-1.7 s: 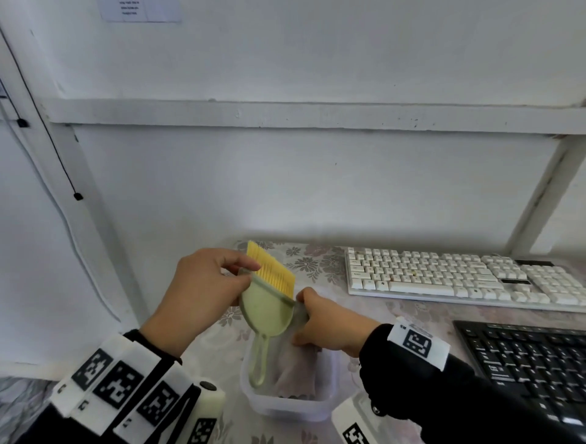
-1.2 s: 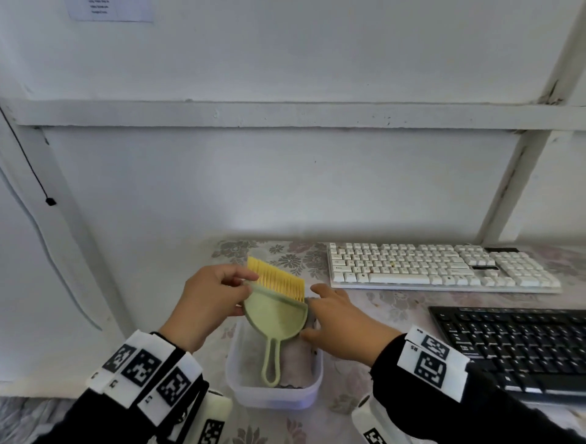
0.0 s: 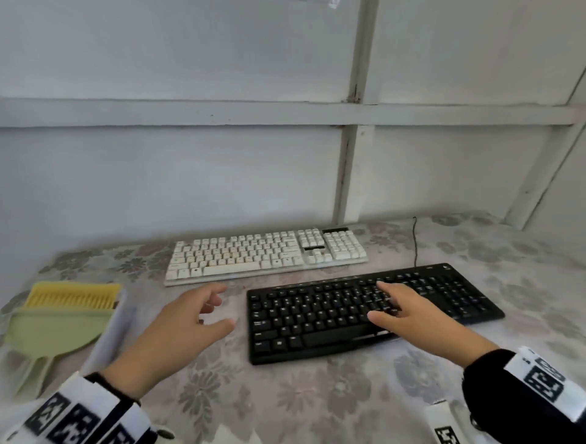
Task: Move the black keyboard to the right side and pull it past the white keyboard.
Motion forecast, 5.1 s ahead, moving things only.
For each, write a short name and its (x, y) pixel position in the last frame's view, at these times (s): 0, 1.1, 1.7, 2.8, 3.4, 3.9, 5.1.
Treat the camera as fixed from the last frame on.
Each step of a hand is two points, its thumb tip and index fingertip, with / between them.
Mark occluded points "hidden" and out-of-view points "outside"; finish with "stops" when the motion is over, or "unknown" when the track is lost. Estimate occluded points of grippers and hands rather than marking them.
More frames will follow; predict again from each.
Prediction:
black keyboard: (371, 308) (378, 309) (454, 281) (424, 244) (422, 243) (419, 242) (435, 234)
left hand: (237, 316)/(232, 283) (311, 357)/(290, 301) (416, 315)/(377, 275) (397, 260)/(370, 234) (396, 256)/(371, 235) (396, 254)/(377, 236) (194, 285)/(188, 262)
right hand: (366, 312)/(372, 276) (496, 318)/(483, 286) (568, 291)/(543, 269) (507, 247)/(499, 237) (505, 246)/(499, 235) (505, 244)/(506, 238) (343, 265)/(345, 249)

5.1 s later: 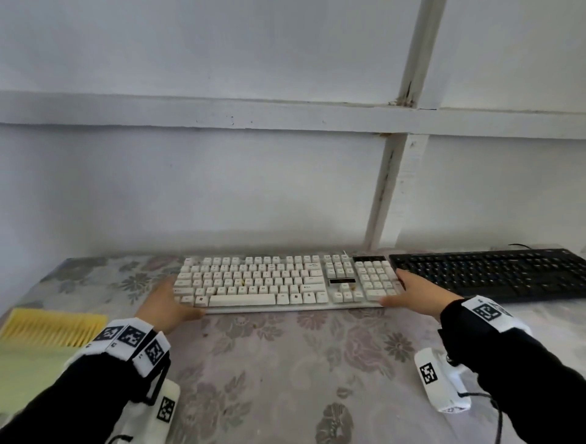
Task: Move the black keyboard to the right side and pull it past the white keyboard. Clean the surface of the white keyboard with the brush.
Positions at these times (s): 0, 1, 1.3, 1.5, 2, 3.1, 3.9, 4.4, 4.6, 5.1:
green brush with yellow bristles: (32, 357) (32, 357) (32, 357) (32, 357) (32, 357) (37, 360) (39, 320) (243, 274) (369, 290) (492, 322)
white keyboard: (286, 282) (292, 326) (307, 360) (329, 380) (362, 388) (355, 403) (355, 403) (355, 403) (355, 403) (373, 406)
left hand: (195, 319)/(192, 288) (190, 370)/(164, 340) (195, 422)/(164, 384) outside/(179, 404) outside/(216, 403) outside outside outside/(38, 301) outside/(160, 300) outside/(209, 340)
right hand: (377, 308)/(379, 285) (402, 347)/(404, 324) (444, 390)/(441, 368) (475, 411)/(472, 386) (514, 423)/(513, 391) outside (12, 358)/outside (247, 274)/(246, 246) (389, 286)/(397, 272) (520, 308)/(536, 312)

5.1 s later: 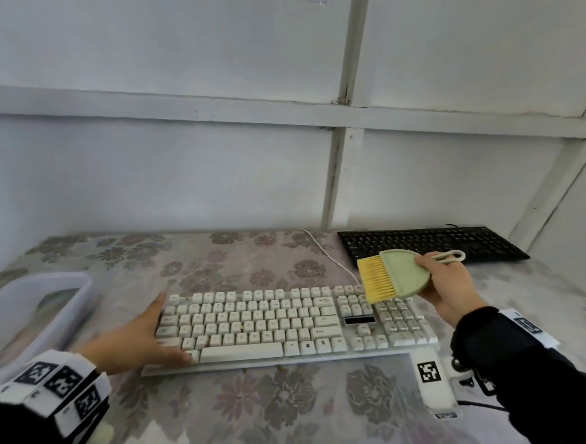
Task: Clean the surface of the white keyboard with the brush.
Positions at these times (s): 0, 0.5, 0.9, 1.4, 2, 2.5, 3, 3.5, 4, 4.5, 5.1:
green brush with yellow bristles: (401, 274) (414, 293) (416, 289) (426, 285) (442, 282) (466, 273) (466, 305) (466, 305) (468, 327) (443, 294) (446, 317)
white keyboard: (293, 326) (297, 325) (296, 326) (297, 313) (296, 313) (294, 313) (293, 314) (293, 313) (290, 314) stops
left hand: (197, 363)/(170, 288) (200, 366)/(172, 306) (172, 385)/(185, 327) (170, 368)/(180, 292) (174, 364)/(176, 285) (170, 367)/(176, 285) (172, 367)/(174, 284) (171, 369)/(174, 285) (174, 368)/(174, 286) (166, 360)/(165, 304) (170, 358)/(166, 291)
right hand: (415, 258)/(422, 258) (426, 280)/(426, 281) (429, 280)/(426, 284) (440, 275)/(433, 272) (458, 272)/(448, 272) (492, 251)/(490, 243) (478, 291)/(470, 270) (484, 295)/(472, 267) (484, 318)/(467, 291) (459, 289)/(442, 260) (460, 307)/(441, 278)

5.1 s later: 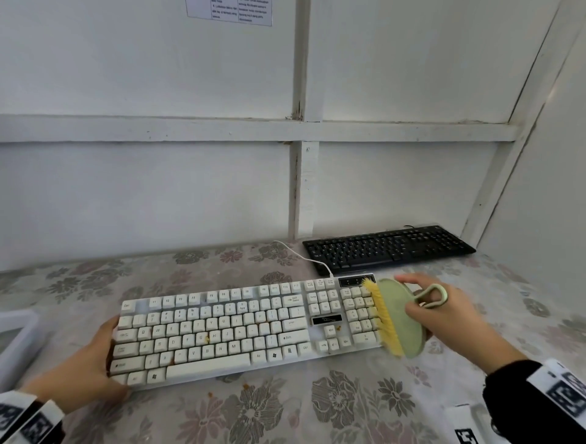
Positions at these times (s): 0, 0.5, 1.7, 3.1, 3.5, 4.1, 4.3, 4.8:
green brush with yellow bristles: (398, 316) (403, 325) (390, 325) (366, 281) (382, 327) (384, 324) (355, 280) (358, 309)
left hand: (130, 391)/(124, 320) (128, 392)/(123, 323) (128, 401)/(134, 317) stops
right hand: (409, 306)/(391, 280) (413, 316)/(393, 291) (397, 313)/(377, 291) (377, 273)/(362, 246) (387, 307)/(368, 286) (385, 299)/(366, 282) (366, 270)/(353, 243) (360, 287)/(343, 273)

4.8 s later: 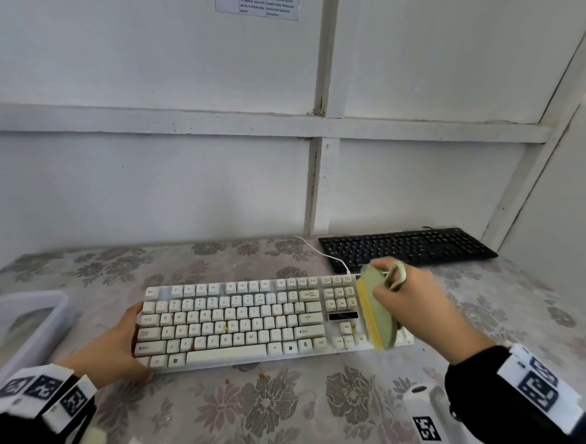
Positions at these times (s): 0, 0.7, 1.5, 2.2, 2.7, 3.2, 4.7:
green brush with yellow bristles: (377, 307) (378, 287) (363, 298) (362, 301) (365, 287) (366, 287) (358, 334)
right hand: (380, 285)/(363, 270) (388, 273)/(372, 251) (371, 284)/(356, 262) (369, 287)/(353, 265) (376, 274)/(363, 250) (377, 273)/(365, 248) (361, 306)/(344, 290)

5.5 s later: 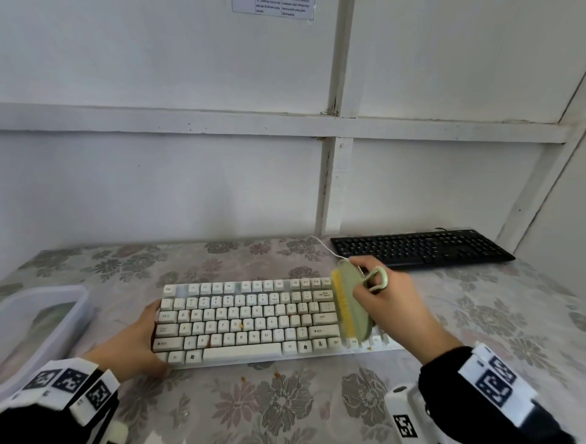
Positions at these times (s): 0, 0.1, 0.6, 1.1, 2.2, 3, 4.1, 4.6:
green brush with yellow bristles: (352, 300) (354, 319) (353, 317) (339, 301) (337, 299) (329, 303) (325, 295) (326, 298)
right hand: (360, 284)/(343, 261) (358, 302)/(339, 283) (358, 303)/(342, 282) (347, 285)/(335, 265) (344, 280)/(332, 261) (337, 283)/(326, 266) (332, 275)/(321, 258) (333, 275)/(320, 260)

